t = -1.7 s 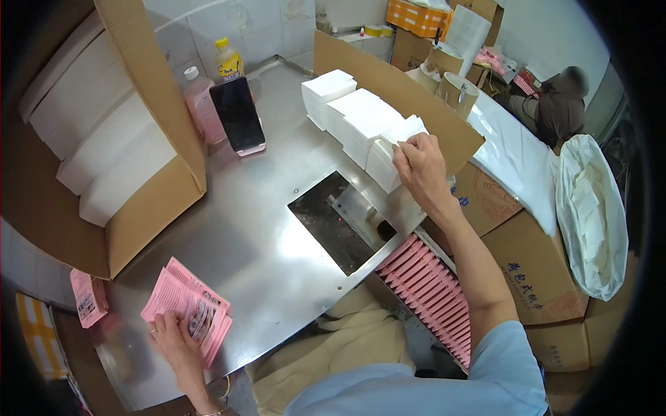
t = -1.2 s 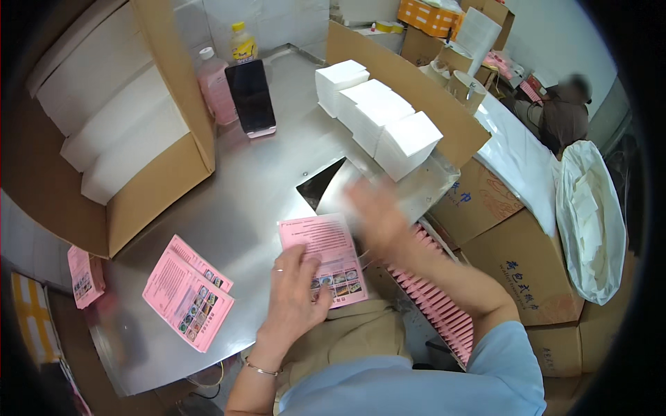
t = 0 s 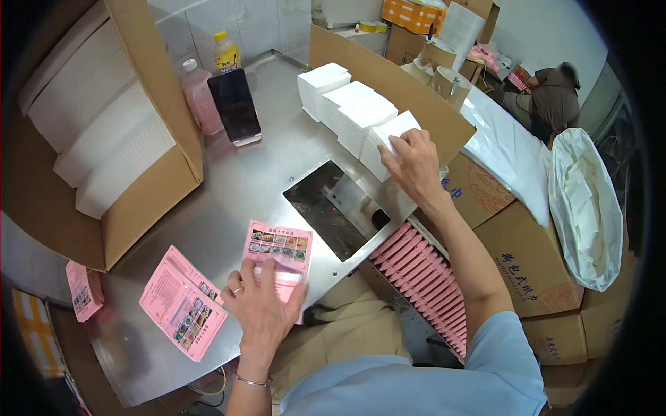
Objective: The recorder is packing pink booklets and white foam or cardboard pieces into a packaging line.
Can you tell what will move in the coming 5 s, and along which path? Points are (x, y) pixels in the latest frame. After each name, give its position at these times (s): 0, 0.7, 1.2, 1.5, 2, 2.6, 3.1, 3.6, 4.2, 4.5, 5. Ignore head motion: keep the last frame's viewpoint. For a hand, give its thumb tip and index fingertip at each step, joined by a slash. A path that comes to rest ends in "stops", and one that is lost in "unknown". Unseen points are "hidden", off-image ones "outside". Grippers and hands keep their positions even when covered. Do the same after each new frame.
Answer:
pink printed booklet sleeve: (277, 266) (308, 273) (312, 219) (341, 209) (341, 209) hidden hidden hidden hidden hidden hidden
pink printed booklet sleeve: (182, 309) (182, 309) (182, 309) (179, 299) (302, 263) (296, 255) (311, 260) (333, 215) (357, 206) (357, 206) hidden
pink printed booklet sleeve: hidden hidden hidden hidden (184, 297) (184, 297) (184, 297) (184, 297) (274, 264) (297, 265) (294, 238)
small bundle of white napkins: hidden hidden hidden hidden (389, 137) (293, 267) hidden hidden hidden hidden hidden
small bundle of white napkins: hidden hidden hidden hidden hidden (395, 135) (379, 154) hidden hidden hidden hidden
left hand: (300, 287)/(266, 266) (320, 295)/(303, 272) (297, 287)/(285, 244) (187, 317)/(174, 306) (305, 288)/(306, 275) (307, 281)/(291, 255) (312, 287)/(300, 258) (280, 306)/(282, 274) (288, 286)/(283, 272) (306, 280)/(298, 274) (320, 281)/(288, 243)
right hand: (388, 149)/(391, 142) (392, 154)/(389, 135) (315, 223)/(308, 208) (376, 158)/(379, 138) (382, 164)/(380, 144) (374, 168)/(383, 145) (384, 172)/(375, 151) (336, 214)/(336, 213) (386, 153)/(390, 153) (394, 155)/(394, 147) (288, 252)/(284, 244)

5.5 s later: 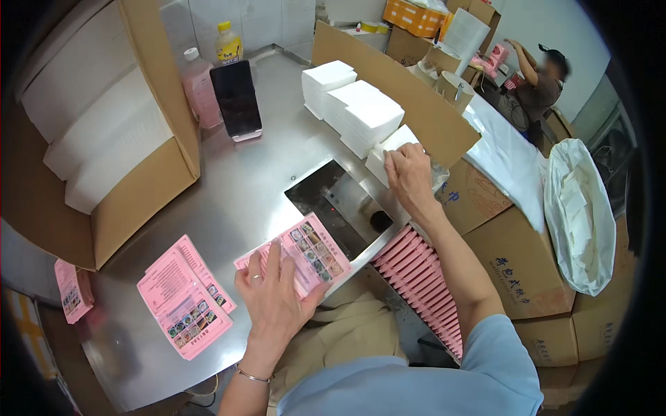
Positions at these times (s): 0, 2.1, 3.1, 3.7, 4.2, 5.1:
pink printed booklet sleeve: (183, 303) (292, 246) (296, 255) (357, 207) (357, 207) hidden
pink printed booklet sleeve: hidden (188, 305) (188, 305) (186, 296) (303, 264) (294, 261)
small bundle of white napkins: hidden (397, 156) (302, 288) hidden hidden hidden
small bundle of white napkins: hidden hidden (395, 163) (394, 156) (391, 155) (291, 276)
left hand: (313, 281)/(294, 257) (310, 289)/(284, 248) (304, 292)/(286, 253) (197, 326)/(188, 315) (312, 282)/(305, 277) (310, 291)/(289, 259)
right hand: (385, 164)/(389, 158) (303, 265)/(297, 253) (316, 304)/(299, 292) (377, 174)/(387, 171) (392, 169)/(392, 162) (344, 225)/(342, 207)

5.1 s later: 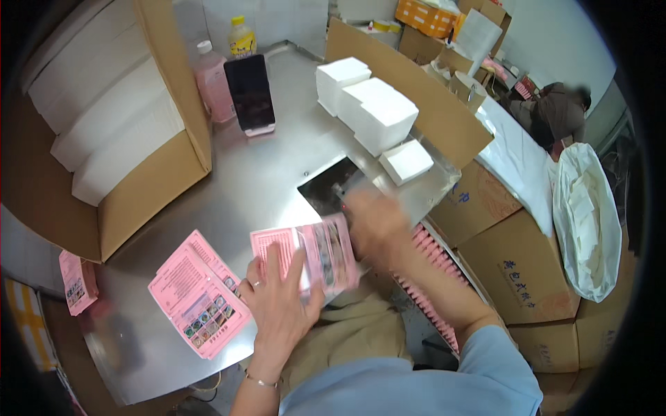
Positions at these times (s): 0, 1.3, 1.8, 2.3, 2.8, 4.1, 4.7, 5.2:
pink printed booklet sleeve: (305, 256) (345, 217) (374, 210) hidden hidden hidden hidden hidden
pink printed booklet sleeve: (199, 301) (199, 301) (290, 261) (313, 236) (312, 247) (307, 241) (366, 202) (366, 202)
pink printed booklet sleeve: hidden hidden (199, 299) (199, 299) (199, 299) (199, 299) (196, 290) (226, 264)
stack of white napkins: (385, 122) (385, 122) (385, 122) (385, 122) (385, 122) (385, 122) (380, 121) (398, 150)
small bundle of white napkins: hidden hidden hidden (407, 165) (398, 174) (310, 276) hidden hidden
left hand: (320, 287)/(300, 254) (248, 309)/(244, 296) (287, 281)/(287, 264) (328, 278)/(292, 233) (319, 276)/(293, 253) (312, 286)/(291, 237) (205, 314)/(196, 298) (231, 298)/(233, 281)
right hand: (356, 220)/(354, 203) (358, 211)/(364, 211) (401, 171)/(401, 161) (308, 263)/(301, 254) (396, 185)/(401, 181) (328, 306)/(315, 295) (373, 138)/(383, 115) (395, 149)/(399, 149)

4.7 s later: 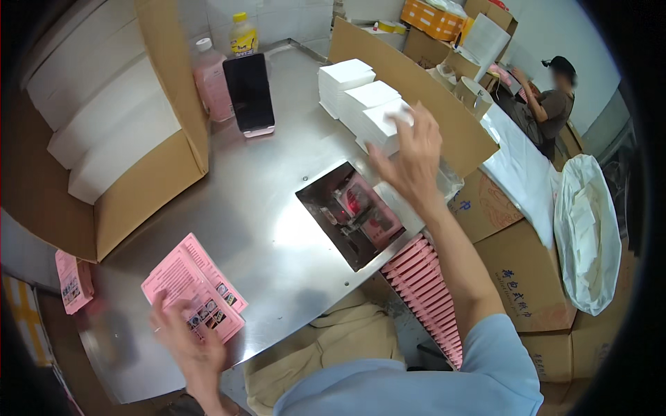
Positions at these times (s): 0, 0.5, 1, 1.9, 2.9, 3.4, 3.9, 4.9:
pink printed booklet sleeve: (190, 297) (221, 271) (298, 269) (307, 260) (307, 226) (372, 212) (372, 212) hidden
pink printed booklet sleeve: hidden hidden (191, 304) (191, 304) (191, 304) (193, 297) (312, 252) (322, 269)
stack of white napkins: (387, 127) (405, 158) (405, 165) stops
small bundle of white napkins: hidden hidden hidden hidden (410, 149) (416, 146) (314, 302) hidden
small bundle of white napkins: hidden hidden hidden hidden hidden hidden (416, 152) (330, 241)
left hand: (200, 320)/(191, 304) (227, 304)/(229, 287) (307, 280)/(298, 281) (326, 277)/(304, 251) (310, 287)/(304, 237) (198, 326)/(194, 309) (313, 301)/(290, 260) (327, 302)/(316, 267)
right hand: (377, 143)/(389, 120) (400, 155)/(404, 155) (410, 163)/(407, 154) (399, 162)/(405, 160) (312, 239)/(306, 225) (399, 164)/(408, 161) (328, 324)/(306, 313) (344, 264)/(334, 244)

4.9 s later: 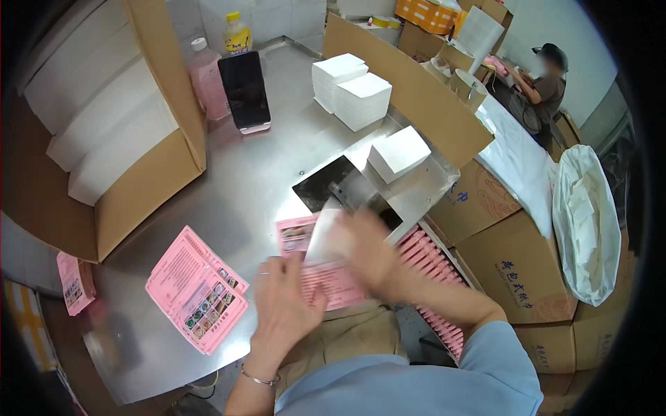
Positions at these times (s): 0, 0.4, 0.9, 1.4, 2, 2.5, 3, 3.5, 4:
pink printed booklet sleeve: (319, 262) (339, 210) (369, 202) hidden hidden hidden hidden hidden hidden
pink printed booklet sleeve: (195, 297) (195, 297) (199, 270) (306, 236) (313, 257) (323, 255) (323, 218) (369, 203) hidden
pink printed booklet sleeve: hidden hidden hidden (192, 295) (192, 295) (192, 295) (192, 295) (189, 284) (306, 250)
small bundle of white napkins: hidden hidden hidden hidden hidden hidden (404, 153) (399, 148) (314, 257)
left hand: (326, 295)/(314, 260) (294, 298)/(294, 258) (211, 306)/(208, 294) (325, 280)/(297, 232) (323, 278)/(301, 256) (322, 277)/(306, 261) (292, 290)/(290, 242) (193, 309)/(189, 295) (320, 294)/(293, 253)
right hand: (342, 256)/(331, 237) (342, 208)/(337, 200) (393, 158)/(394, 150) (314, 247)/(312, 235) (391, 162)/(394, 160) (401, 168)/(397, 149) (328, 217)/(322, 211) (388, 164)/(392, 158) (319, 271)/(306, 253)

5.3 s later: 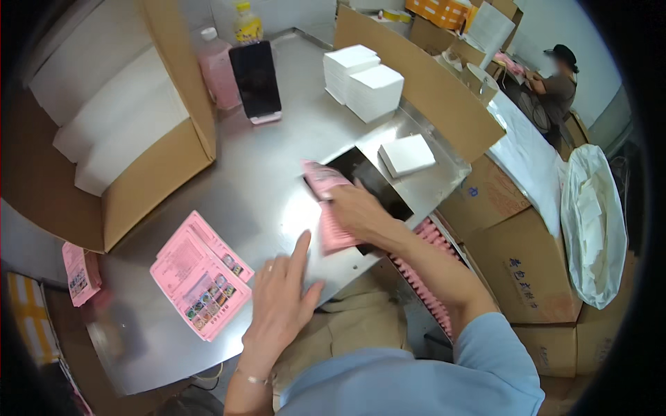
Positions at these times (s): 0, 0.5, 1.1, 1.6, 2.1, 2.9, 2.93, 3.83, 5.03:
pink printed booklet sleeve: (332, 207) (371, 194) hidden hidden hidden hidden hidden hidden hidden
pink printed booklet sleeve: (200, 284) (197, 278) (321, 251) (302, 240) (310, 246) (343, 202) (339, 203) hidden hidden
pink printed booklet sleeve: hidden hidden (200, 284) (200, 284) (200, 284) (200, 284) (200, 284) (188, 279) (259, 247)
stack of white napkins: (375, 93) (375, 93) (375, 93) (375, 93) (375, 93) (375, 93) (375, 93) (359, 92) (404, 142)
small bundle of white napkins: (408, 152) (401, 146) (405, 145) (297, 233) hidden hidden hidden hidden hidden
left hand: (312, 285)/(307, 238) (197, 302)/(195, 294) (318, 272)/(311, 262) (318, 267)/(292, 228) (331, 273)/(295, 247) (254, 286)/(232, 257) (251, 287)/(231, 260) (189, 302)/(186, 300) (260, 272)/(257, 265)
right hand: (333, 210)/(327, 199) (391, 158)/(397, 158) (409, 159)/(405, 138) (310, 276)/(299, 264) (397, 163)/(399, 157) (351, 208)/(351, 208) (352, 208)/(353, 207) (359, 77)/(360, 74) (393, 139)/(402, 138)

